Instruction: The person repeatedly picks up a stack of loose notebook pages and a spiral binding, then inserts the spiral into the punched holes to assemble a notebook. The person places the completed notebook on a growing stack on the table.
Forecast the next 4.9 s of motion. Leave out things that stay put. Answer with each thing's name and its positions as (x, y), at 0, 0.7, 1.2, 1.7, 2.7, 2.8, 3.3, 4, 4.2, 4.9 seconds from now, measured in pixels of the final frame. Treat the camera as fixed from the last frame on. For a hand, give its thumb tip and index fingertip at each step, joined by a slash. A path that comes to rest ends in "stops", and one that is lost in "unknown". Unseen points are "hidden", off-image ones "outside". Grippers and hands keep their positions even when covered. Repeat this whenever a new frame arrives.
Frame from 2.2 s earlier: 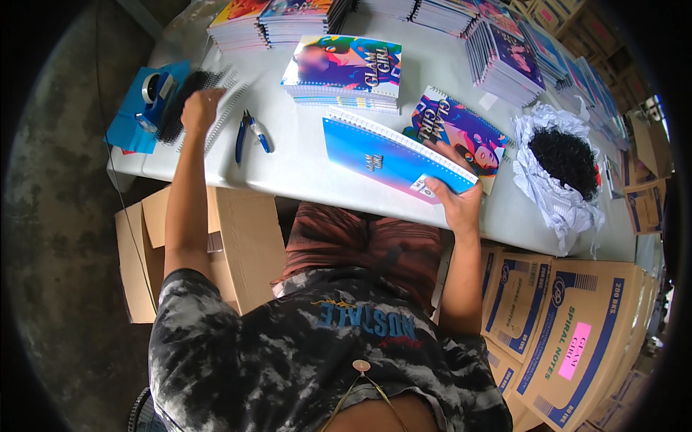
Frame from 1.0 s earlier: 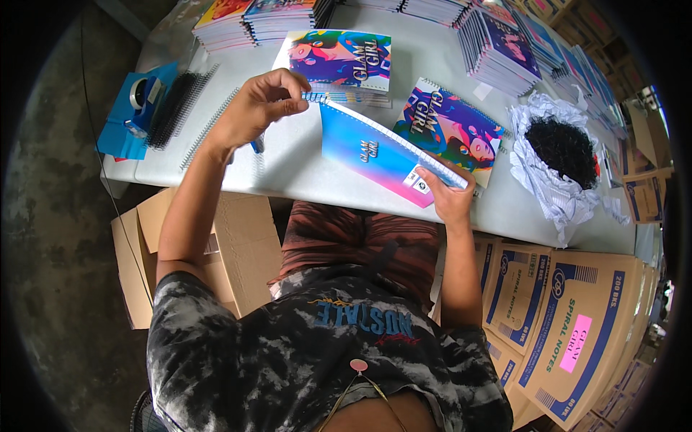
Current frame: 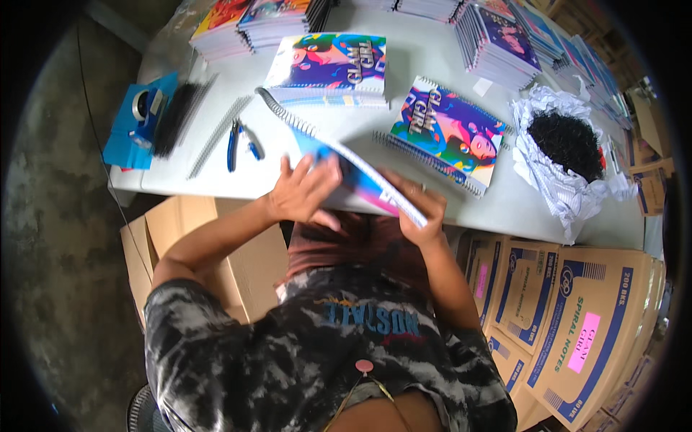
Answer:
Glam Girl notebook: (355, 175) (350, 188) (356, 183) (349, 175) (387, 205) (388, 208) (446, 140) (451, 129) (452, 129) (459, 132)
black spiral coil: (276, 110) (291, 150) (312, 142) (283, 124) (387, 141) (397, 137) (483, 190) (440, 160) (443, 160) (448, 163)
left hand: (331, 208)/(314, 144) (344, 209)/(312, 128) (362, 223)/(347, 127) (355, 227)/(335, 139) (359, 154)/(364, 132) (378, 137)/(384, 131) (396, 94)/(368, 53) (409, 155)/(400, 107) (414, 154)/(403, 104) (418, 164)/(409, 105)
right hand: (386, 194)/(385, 172) (373, 203)/(369, 180) (370, 194)/(366, 174) (365, 191)/(361, 168) (406, 174)/(400, 139) (403, 152)/(404, 148) (487, 147)/(517, 141) (466, 177)/(495, 159) (466, 175)/(496, 157) (458, 181)/(504, 165)

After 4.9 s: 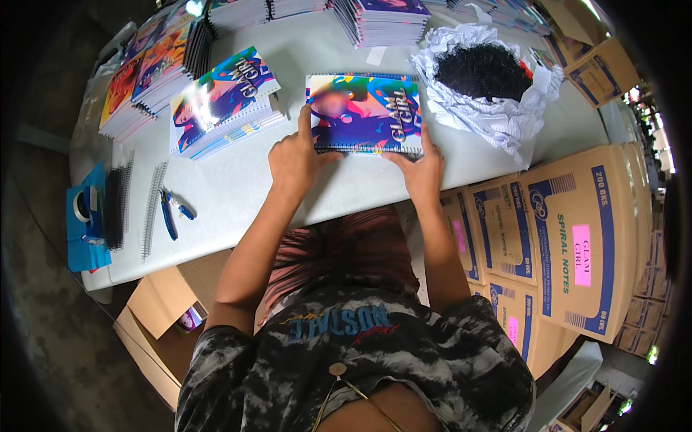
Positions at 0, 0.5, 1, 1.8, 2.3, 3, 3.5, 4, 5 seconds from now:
Glam Girl notebook: (223, 97) (218, 99) (250, 196) (262, 180) (265, 179) (261, 182) (264, 184) (247, 216) (246, 236)
black spiral coil: (363, 148) (351, 141) stops
black spiral coil: hidden hidden hidden (126, 183) (174, 203) (173, 212) (168, 187) (168, 201) (193, 221)
left hand: (336, 161)/(304, 110) (246, 123)/(232, 92) (213, 211)/(186, 172) (131, 166)/(133, 162) (186, 158)/(197, 190) (186, 148)/(189, 183) (208, 167)/(184, 132) (243, 221)/(184, 194) (245, 230)/(181, 195)
right hand: (383, 159)/(423, 124) (392, 146)/(445, 115) (315, 185)/(311, 171) (317, 165)/(309, 145) (316, 166)/(308, 149) (316, 169)/(304, 153) (317, 177)/(304, 160) (298, 214)/(278, 193) (286, 233)/(270, 215)

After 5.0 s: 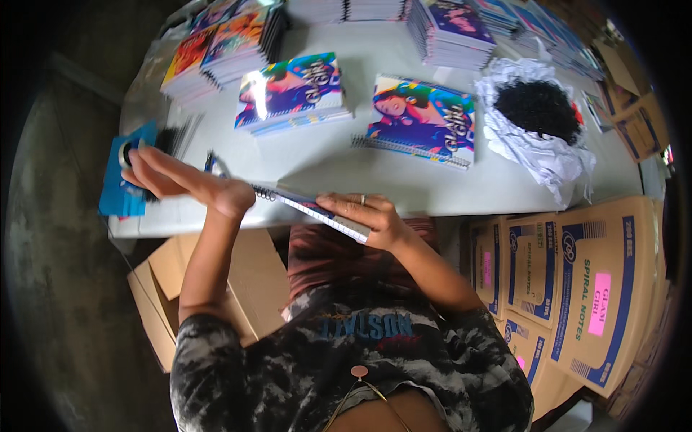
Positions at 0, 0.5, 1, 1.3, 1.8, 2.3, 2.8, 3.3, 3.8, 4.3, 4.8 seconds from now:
Glam Girl notebook: (303, 208) (308, 195) (307, 165) (298, 167) (276, 184) (382, 202) (432, 129) (416, 115) stops
Glam Girl notebook: (289, 90) (289, 90) (289, 90) (289, 90) (289, 90) (289, 90) (289, 90) (289, 90) (289, 90) (289, 119) (316, 166)
black spiral coil: (247, 188) (266, 167) (272, 140) (269, 147) (263, 170) (376, 137) (464, 107) (421, 83) (426, 80) stops
left hand: (294, 209)/(240, 161) (342, 256)/(315, 198) (350, 228)/(310, 152) (349, 235)/(304, 164) (362, 254)/(334, 190) (363, 144)/(365, 134) (402, 116)/(398, 100) (378, 118)/(368, 125) (382, 112)/(372, 109) (291, 148)/(301, 121) (292, 167)/(293, 154)
right hand: (334, 221)/(324, 198) (344, 197)/(329, 175) (344, 186)/(330, 158) (332, 184)/(321, 157) (320, 204)/(306, 171) (389, 147)/(385, 139) (467, 118)/(485, 100) (466, 130)/(464, 127) (468, 128)/(475, 125) (376, 162)/(387, 121) (353, 166)/(336, 145)

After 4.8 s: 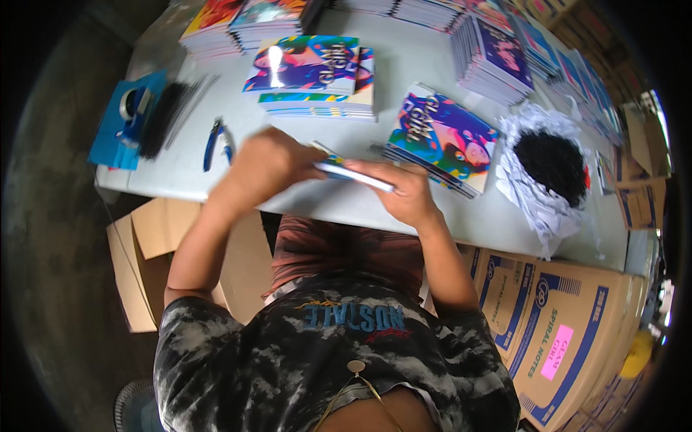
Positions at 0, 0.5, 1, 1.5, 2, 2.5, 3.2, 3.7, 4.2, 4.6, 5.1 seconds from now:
Glam Girl notebook: (330, 167) (356, 162) (355, 161) (353, 161) (349, 167) (346, 169) (341, 169) (344, 168) (333, 186) (334, 196) (342, 196)
black spiral coil: hidden (212, 98) (240, 143) (232, 138) (236, 134) (241, 127) (228, 139) (235, 131) (237, 132) (248, 147) (273, 144)
left hand: (304, 163)/(309, 149) (212, 104)/(218, 96) (273, 126)/(271, 151) (275, 110)/(274, 125) (275, 133)/(277, 115) (281, 136)/(276, 112) (267, 125)/(257, 142) (271, 139)/(278, 116) (308, 207)/(273, 146) (317, 231)/(286, 166) (326, 236)/(294, 183)
right hand: (367, 178)/(357, 155) (391, 173)/(393, 157) (389, 175)/(389, 159) (389, 177)/(383, 159) (387, 182)/(375, 165) (382, 186)/(374, 168) (378, 184)/(370, 164) (379, 184)/(370, 164) (366, 197)/(358, 179) (358, 209)/(355, 187) (357, 208)/(353, 185)

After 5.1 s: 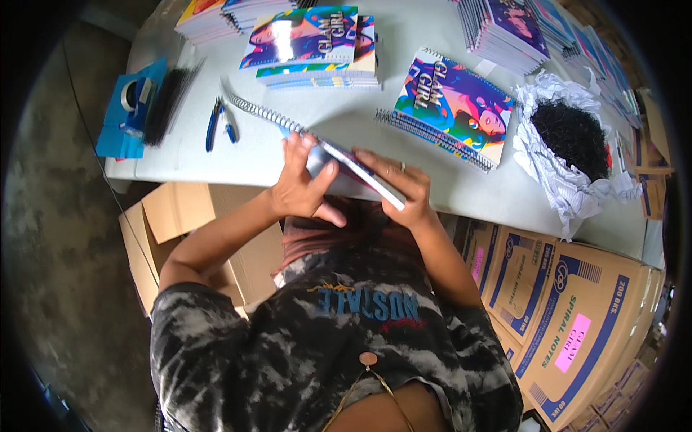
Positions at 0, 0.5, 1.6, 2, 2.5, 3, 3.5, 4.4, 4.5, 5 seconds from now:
Glam Girl notebook: (345, 166) (339, 159) (324, 170) (303, 143) (376, 193) (457, 82) (455, 102) stops
Glam Girl notebook: (301, 38) (301, 38) (301, 38) (301, 38) (301, 38) (301, 38) (303, 35) (306, 40) (353, 124) (366, 158)
black spiral coil: (270, 116) (240, 105) (289, 136) (294, 124) (383, 120) (478, 144) (434, 129) stops
left hand: (332, 210)/(292, 154) (340, 120)/(309, 108) (351, 203)/(320, 124) (371, 243)/(374, 168) (362, 129)/(367, 124) (396, 66)/(354, 18) (362, 69)/(347, 44) (282, 64)/(287, 53) (303, 123)/(319, 96) (310, 163)/(318, 153)
right hand: (362, 179)/(356, 154) (362, 166)/(355, 142) (348, 181)/(335, 149) (339, 185)/(337, 145) (386, 143)/(388, 135) (516, 122)/(544, 117) (472, 149)/(504, 145) (390, 120)/(406, 83) (375, 125)/(381, 88) (390, 164)/(391, 143)

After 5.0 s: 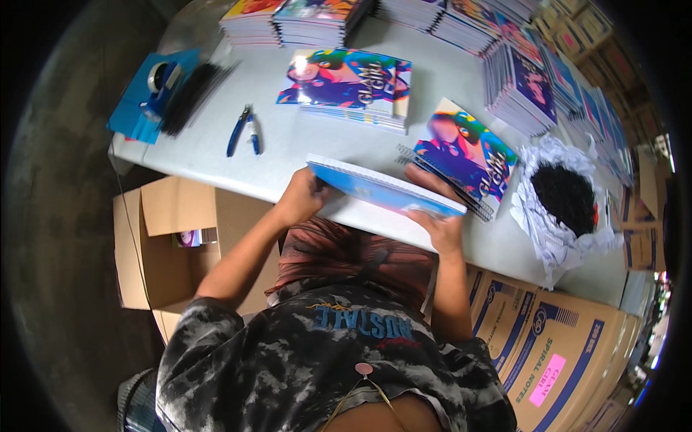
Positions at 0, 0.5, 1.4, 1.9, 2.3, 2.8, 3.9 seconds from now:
Glam Girl notebook: (384, 191) (378, 180) (392, 172) (393, 176) (390, 182) (365, 194) (364, 207)
black spiral coil: hidden (233, 95) (283, 137) (282, 117) (292, 125) (284, 131) (308, 157)
bunch of black spiral coils: (195, 97) (221, 108) (229, 112) stops
left hand: (327, 186)/(337, 178) (244, 89)/(230, 86) (311, 118)/(307, 144) (322, 113)/(315, 117) (319, 143)/(332, 123) (330, 156)/(274, 87) (344, 244)/(332, 182)
right hand: (407, 201)/(411, 183) (415, 199)/(416, 182) (424, 192)/(427, 174) (425, 194)/(425, 177) (419, 201)/(416, 183) (393, 212)/(390, 194) (379, 219)/(380, 199)

